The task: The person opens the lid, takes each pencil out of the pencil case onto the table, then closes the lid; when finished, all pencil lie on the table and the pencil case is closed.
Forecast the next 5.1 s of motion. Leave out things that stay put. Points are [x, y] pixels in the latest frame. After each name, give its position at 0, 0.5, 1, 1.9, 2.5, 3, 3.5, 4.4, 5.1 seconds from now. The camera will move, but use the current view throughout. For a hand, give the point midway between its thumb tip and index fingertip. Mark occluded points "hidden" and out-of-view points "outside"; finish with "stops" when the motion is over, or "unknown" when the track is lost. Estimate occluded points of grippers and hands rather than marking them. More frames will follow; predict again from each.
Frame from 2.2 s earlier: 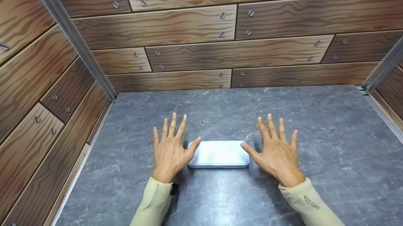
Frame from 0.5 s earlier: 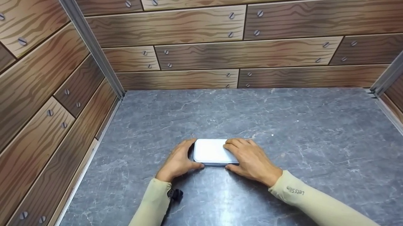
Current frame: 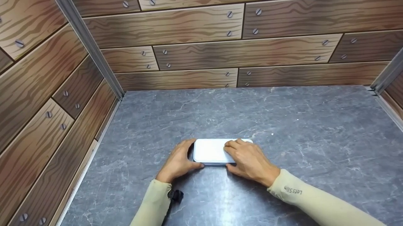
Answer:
light blue pencil case: [222, 152] [222, 152] [224, 151] [224, 146] stops
right hand: [231, 158] [232, 158] [248, 154] [255, 125] [255, 122] [244, 140] [243, 149] [241, 150] [240, 149]

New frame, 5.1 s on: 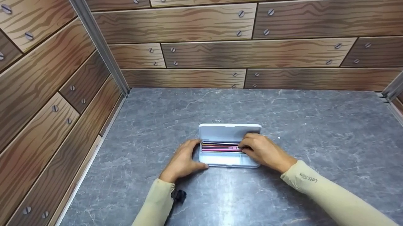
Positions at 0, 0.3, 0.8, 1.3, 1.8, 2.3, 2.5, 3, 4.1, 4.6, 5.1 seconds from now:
black striped pencil: hidden hidden [227, 144] [249, 134] [279, 135] [282, 154] [278, 158] stops
right hand: [245, 151] [246, 151] [249, 150] [267, 146] [291, 151] [291, 163] [285, 167] [282, 168] [246, 151] stops

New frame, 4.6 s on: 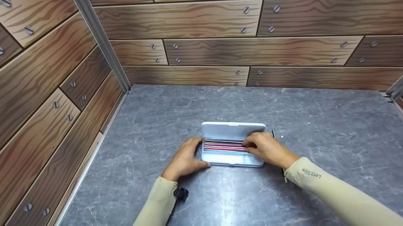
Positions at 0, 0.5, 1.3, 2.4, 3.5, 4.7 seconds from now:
red striped pencil: hidden [229, 146] [234, 140] [292, 129] [287, 155] [285, 155]
right hand: [248, 150] [249, 151] [256, 149] [304, 148] [294, 167] [273, 146]

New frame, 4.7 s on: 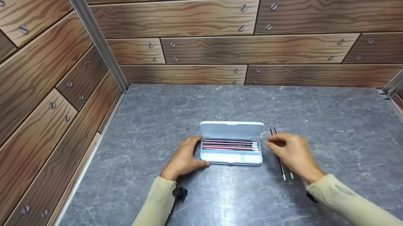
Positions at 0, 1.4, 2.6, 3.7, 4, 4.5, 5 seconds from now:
black and silver striped pencil: hidden [226, 146] [228, 145] [294, 133] [296, 144] [293, 151] [291, 151]
right hand: [271, 144] [248, 148] [253, 151] [308, 150] [311, 158] [301, 164] [298, 166]

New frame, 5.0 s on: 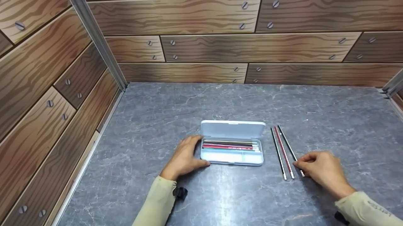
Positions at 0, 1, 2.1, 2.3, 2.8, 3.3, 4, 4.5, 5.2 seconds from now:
red pencil: [230, 148] [230, 148] [229, 149] [229, 148] [229, 150] [233, 143] [280, 131] [302, 138] [299, 150]
right hand: [298, 165] [259, 144] [248, 151] [248, 151] [249, 154] [256, 149] [300, 146] [316, 154] [306, 161]

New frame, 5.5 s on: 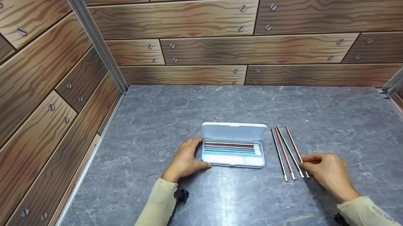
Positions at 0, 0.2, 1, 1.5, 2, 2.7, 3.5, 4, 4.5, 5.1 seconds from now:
right hand: [303, 163] [303, 163] [270, 142] [250, 147] [248, 150] [247, 153] [249, 150] [248, 151] stops

